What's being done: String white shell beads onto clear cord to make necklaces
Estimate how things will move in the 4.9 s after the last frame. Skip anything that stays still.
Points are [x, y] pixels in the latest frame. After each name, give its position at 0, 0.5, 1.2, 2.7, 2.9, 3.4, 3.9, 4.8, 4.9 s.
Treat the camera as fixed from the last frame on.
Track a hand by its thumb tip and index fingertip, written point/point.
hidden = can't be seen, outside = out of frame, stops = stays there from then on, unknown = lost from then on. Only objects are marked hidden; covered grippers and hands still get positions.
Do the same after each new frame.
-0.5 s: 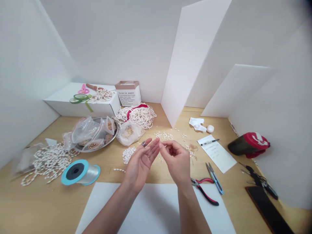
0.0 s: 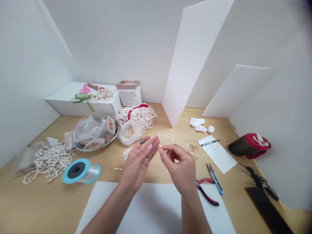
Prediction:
clear beading cord: [159, 147] [159, 153] [159, 155] [157, 151] [156, 150] [154, 150] [146, 155] [149, 176] [152, 177]
left hand: [152, 145]/[148, 139] [153, 150]/[147, 139] [154, 153]/[149, 140] [158, 153]/[148, 143] [156, 154]/[152, 140] [150, 151]/[152, 150] [143, 151]/[143, 154] [137, 188]/[141, 185] [143, 189]/[147, 186]
right hand: [162, 151]/[160, 152] [163, 156]/[161, 158] [163, 157]/[160, 159] [158, 151]/[156, 156] [156, 149]/[155, 154] [155, 150]/[153, 153] [152, 160]/[150, 160] [153, 174]/[150, 170] [159, 176]/[156, 169]

